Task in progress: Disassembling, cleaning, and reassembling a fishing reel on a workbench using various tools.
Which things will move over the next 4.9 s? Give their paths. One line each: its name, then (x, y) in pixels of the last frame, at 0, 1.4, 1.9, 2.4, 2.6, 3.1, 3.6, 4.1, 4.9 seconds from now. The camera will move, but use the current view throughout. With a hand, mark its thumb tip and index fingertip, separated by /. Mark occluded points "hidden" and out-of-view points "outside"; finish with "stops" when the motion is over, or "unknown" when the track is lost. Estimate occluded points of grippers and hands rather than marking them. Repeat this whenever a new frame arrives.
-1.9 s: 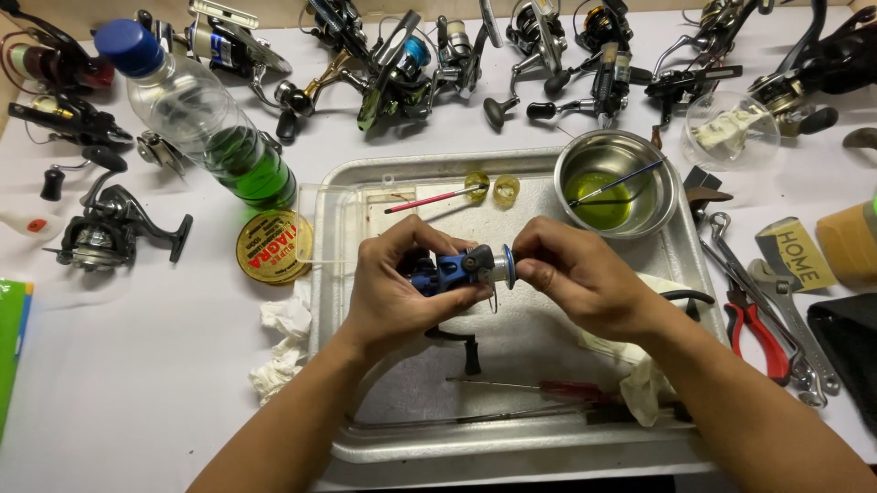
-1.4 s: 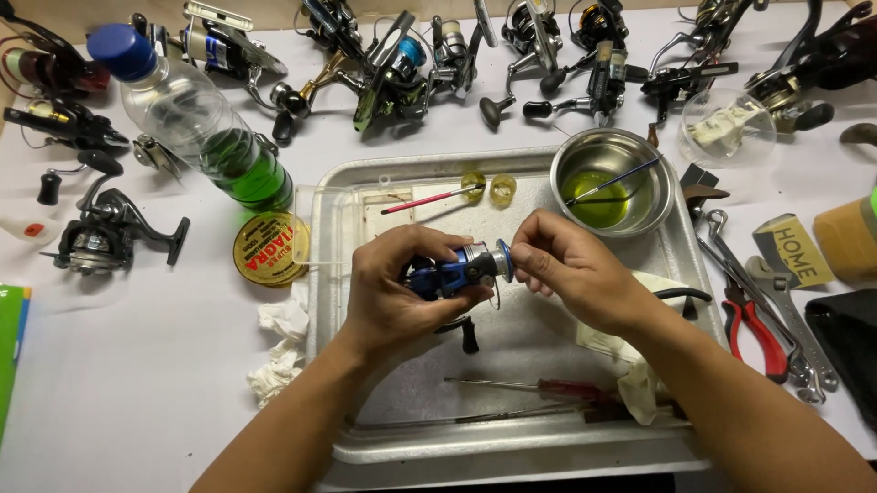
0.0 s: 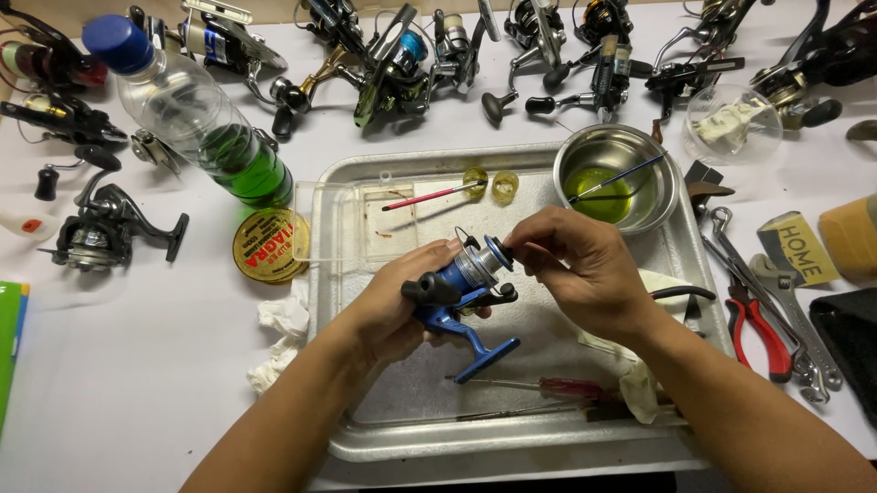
blue fishing reel body: (448, 296) (449, 275) (447, 273) (451, 269) (453, 270) (455, 271) (447, 264) (450, 277) (456, 285)
silver and blue spool: (486, 259) (492, 250) (493, 253) (498, 255) (503, 257) (507, 258) (522, 225) (504, 230) (506, 227)
black drag knob: (506, 252) (510, 245) (512, 250) hidden hidden hidden (547, 219) (519, 229) (509, 221)
left hand: (462, 233)/(476, 260) (487, 253)/(468, 244) (486, 268)/(450, 249) (488, 286)/(446, 253) (491, 287)/(450, 254) (490, 288)/(449, 256) (478, 256)/(442, 251) (455, 235)/(442, 253) (469, 254)/(452, 265)
right hand: (516, 246)/(504, 244) (518, 240)/(512, 233) (508, 248)/(510, 248) (519, 243)/(512, 240) (515, 243)/(510, 239) (515, 257)/(525, 241) (532, 235)/(551, 215) (503, 241)/(505, 213) (487, 282)/(481, 258)

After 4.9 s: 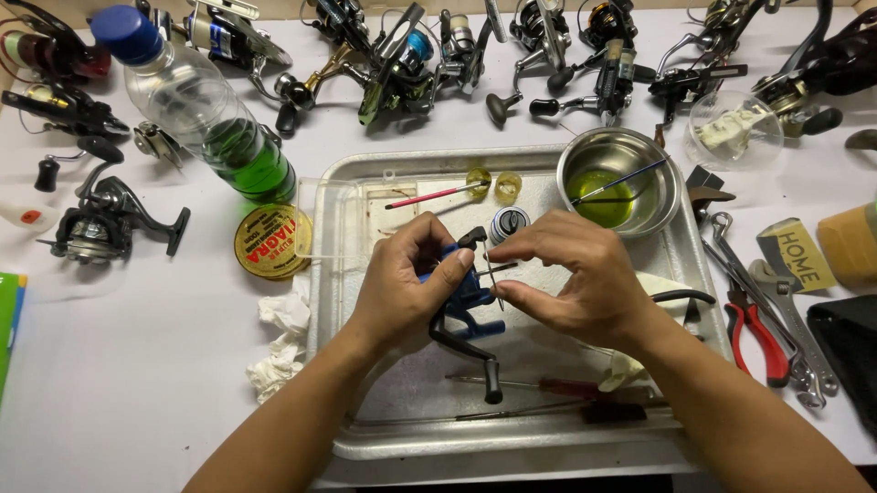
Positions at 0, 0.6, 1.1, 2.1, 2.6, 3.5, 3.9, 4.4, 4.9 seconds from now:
blue fishing reel body: (459, 283) (462, 285) (455, 281) (396, 240) (426, 236) (479, 302) (482, 328) stops
small metal washer: hidden hidden (509, 268) hidden hidden (459, 232) stops
left hand: (472, 252)/(455, 263) (475, 255)/(459, 263) (470, 253)/(453, 261) (363, 198)/(379, 211) (411, 209)/(409, 201) (501, 336)/(509, 276) (493, 360)/(506, 310) (493, 368)/(499, 307) (487, 361)/(499, 307)
right hand: (490, 281)/(484, 256) (492, 279)/(488, 267) (507, 271)/(502, 259) (458, 231)/(473, 225) (527, 220)/(498, 199) (517, 292)/(535, 302) (521, 318)/(548, 320) (515, 327)/(537, 313) (524, 321)/(538, 307)

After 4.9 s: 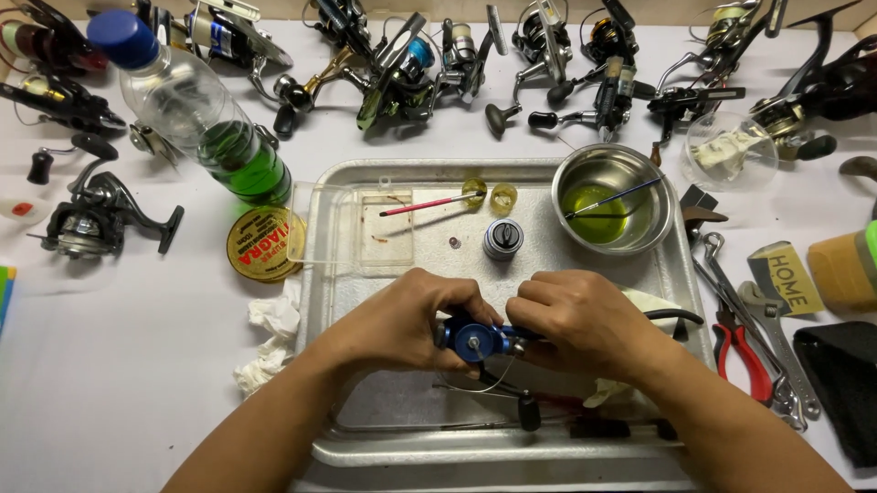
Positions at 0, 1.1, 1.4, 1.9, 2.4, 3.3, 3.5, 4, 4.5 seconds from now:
blue fishing reel body: (476, 340) (477, 322) (475, 325) (471, 327) (446, 320) (407, 325) stops
silver and blue spool: (503, 240) (503, 240) (503, 240) (503, 240) (503, 240) (503, 240) (503, 240) (497, 245) (491, 264)
black drag knob: (506, 236) (506, 236) (506, 236) (506, 236) (506, 236) (506, 236) (506, 236) (502, 241) (498, 259)
left hand: (474, 377)/(488, 323) (467, 345)/(488, 306) (463, 348)/(484, 310) (461, 356)/(478, 319) (432, 353)/(453, 312) (383, 366)/(416, 309) (370, 356)/(412, 298) (355, 243)/(375, 229) (346, 222)/(362, 213)
right hand: (513, 336)/(528, 323) (519, 344)/(520, 317) (515, 372)/(508, 315) (535, 266)/(526, 260) (546, 251)/(540, 246) (537, 253)/(527, 249) (538, 253)/(531, 248) (501, 255)/(496, 232) (497, 269)/(491, 255)

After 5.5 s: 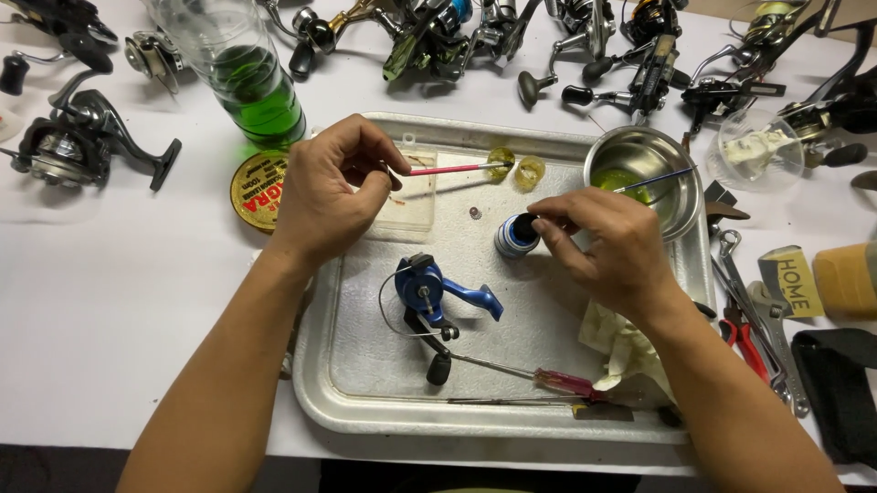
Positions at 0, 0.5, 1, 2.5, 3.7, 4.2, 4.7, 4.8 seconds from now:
black drag knob: (525, 227) (576, 190) (580, 193) (555, 234) (557, 216) (525, 230) stops
right hand: (536, 218)/(533, 211) (573, 197)/(584, 182) (574, 200)/(585, 185) (563, 241)/(573, 231) (561, 224)/(574, 227) (540, 234)/(540, 246) (532, 241)/(527, 231) (523, 244)/(521, 222)

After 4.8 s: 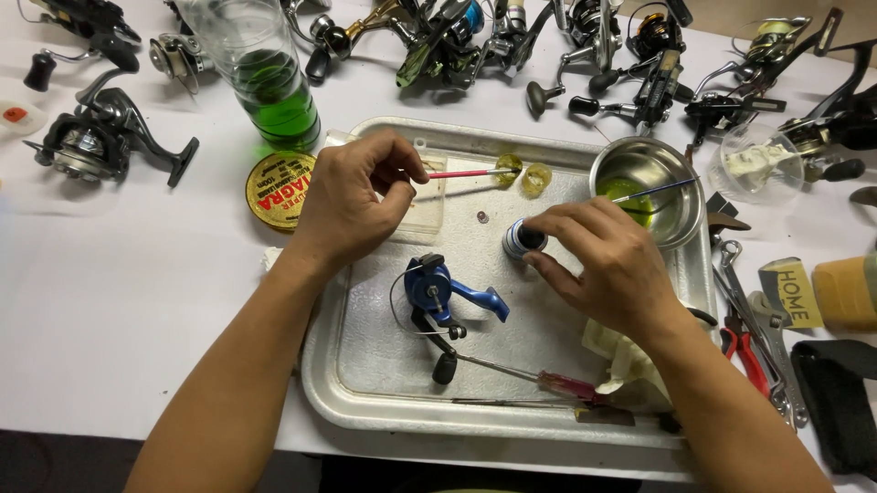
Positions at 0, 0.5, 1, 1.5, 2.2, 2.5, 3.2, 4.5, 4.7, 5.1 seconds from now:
silver and blue spool: (522, 238) (524, 241) (533, 209) (531, 209) (533, 209) (532, 208) (535, 212) stops
black drag knob: (530, 236) (528, 238) (537, 206) (537, 205) (538, 204) (538, 205) (543, 208) (582, 196) (577, 224) (569, 245)
left hand: (405, 182)/(422, 178) (400, 186)/(421, 181) (402, 186)/(423, 184) (403, 187)/(424, 185) (404, 187)/(425, 186) (404, 188)/(425, 186) (406, 188)/(426, 186) (408, 188)/(428, 187) (406, 192)/(427, 187) (381, 194)/(406, 205)
right hand: (529, 248)/(528, 227) (521, 260)/(531, 244) (531, 223)/(543, 200) (537, 215)/(538, 199) (538, 214)/(537, 199) (548, 208)/(540, 197) (557, 200)/(547, 199) (593, 191)/(582, 187) (587, 227)/(577, 214) (577, 244)/(572, 239)

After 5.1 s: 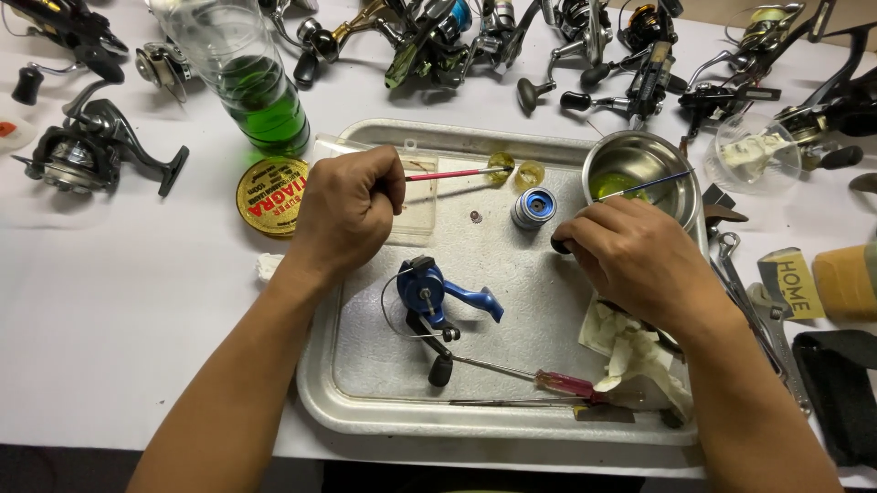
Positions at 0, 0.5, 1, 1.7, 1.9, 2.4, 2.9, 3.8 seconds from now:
silver and blue spool: (533, 208) (533, 208) (533, 208) (527, 228) (530, 266) (546, 366) (540, 396) (536, 385)
left hand: (370, 198)/(395, 208) (372, 194)/(395, 199) (377, 191)/(401, 196) (385, 183)/(404, 199) stops
right hand: (570, 241)/(565, 237) (571, 246)/(567, 244) (562, 253)/(560, 244) (524, 245)/(537, 207) (521, 290)/(539, 253) (552, 389)/(525, 348) (543, 431)/(523, 380) (535, 395)/(526, 366)

